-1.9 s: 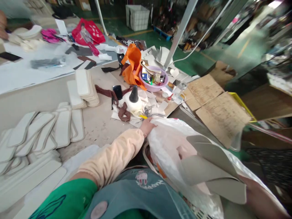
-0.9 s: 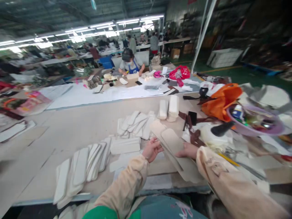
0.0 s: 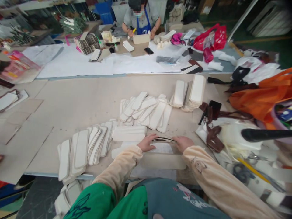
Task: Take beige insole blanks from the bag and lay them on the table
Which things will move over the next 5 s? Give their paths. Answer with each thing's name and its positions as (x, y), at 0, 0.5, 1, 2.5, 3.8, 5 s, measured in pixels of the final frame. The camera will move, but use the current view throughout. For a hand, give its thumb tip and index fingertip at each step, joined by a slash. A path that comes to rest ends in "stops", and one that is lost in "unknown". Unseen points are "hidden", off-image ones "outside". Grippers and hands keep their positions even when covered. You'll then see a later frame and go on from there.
small stack of beige insole blanks: (163, 141) (176, 144) (175, 150) (170, 146) (184, 175) (177, 185)
left hand: (155, 149)/(158, 137) (162, 145)/(165, 138) (154, 151)/(160, 147) (162, 144)/(167, 140) (173, 179)/(175, 156) (165, 183)/(176, 163)
right hand: (178, 144)/(172, 140) (193, 150)/(186, 145) (201, 157)/(193, 150) (180, 160)/(175, 152) (201, 180)/(191, 165) (194, 206)/(184, 180)

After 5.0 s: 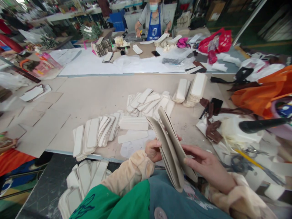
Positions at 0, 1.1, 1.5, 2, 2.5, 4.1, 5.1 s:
small stack of beige insole blanks: (172, 148) (172, 146) (170, 146) (170, 142) (173, 140) (170, 130) (165, 148)
left hand: (162, 144)/(173, 134) (162, 143)/(172, 135) (161, 143)/(172, 132) (160, 141)/(169, 133) (160, 141)/(168, 136) (162, 131)/(161, 128) (153, 144)/(150, 141)
right hand: (184, 159)/(178, 147) (185, 153)/(179, 146) (182, 157)/(177, 146) (188, 146)/(181, 142) (190, 143)/(188, 136) (185, 136)/(179, 131) (182, 148)/(185, 145)

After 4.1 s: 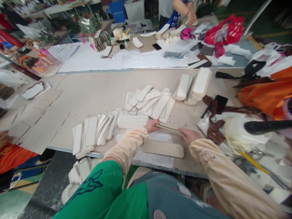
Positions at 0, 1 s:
small stack of beige insole blanks: (169, 130) (164, 148)
left hand: (160, 131)/(160, 127) (151, 144)/(148, 140)
right hand: (184, 136)/(179, 130) (181, 149)/(184, 145)

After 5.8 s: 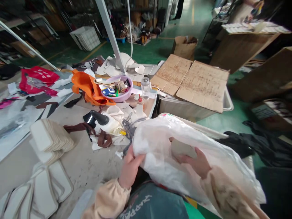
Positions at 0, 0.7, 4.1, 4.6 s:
thin bunch of beige insole blanks: hidden (153, 183) (58, 184) outside

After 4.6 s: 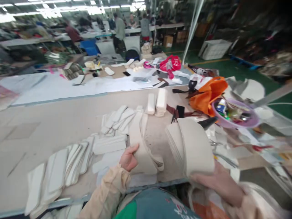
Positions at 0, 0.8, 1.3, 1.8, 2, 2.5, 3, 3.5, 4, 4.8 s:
thin bunch of beige insole blanks: (142, 149) (130, 155) (139, 156) (143, 167) (142, 165) (144, 163) (149, 160) stops
thick stack of beige insole blanks: (192, 148) (151, 135) (156, 137) (156, 137) (156, 137) (156, 137) (156, 137) (155, 137) (154, 138) (153, 125)
left hand: (139, 145)/(143, 144) (127, 151)/(131, 148) (138, 152)/(140, 150) (127, 170)/(126, 167) (129, 167)/(124, 161) (131, 164)/(127, 157) (133, 155)/(132, 152) (156, 137)/(155, 140) (157, 135)/(157, 137) (152, 124)/(153, 122)
right hand: (193, 174)/(194, 162) (158, 142)/(155, 137) (152, 155)/(150, 147) (160, 166)/(161, 161) (157, 160)/(158, 156) (160, 162)/(164, 153) (166, 150)/(168, 144) (163, 135)/(166, 131) (156, 139)/(157, 136) (161, 136)/(165, 125)

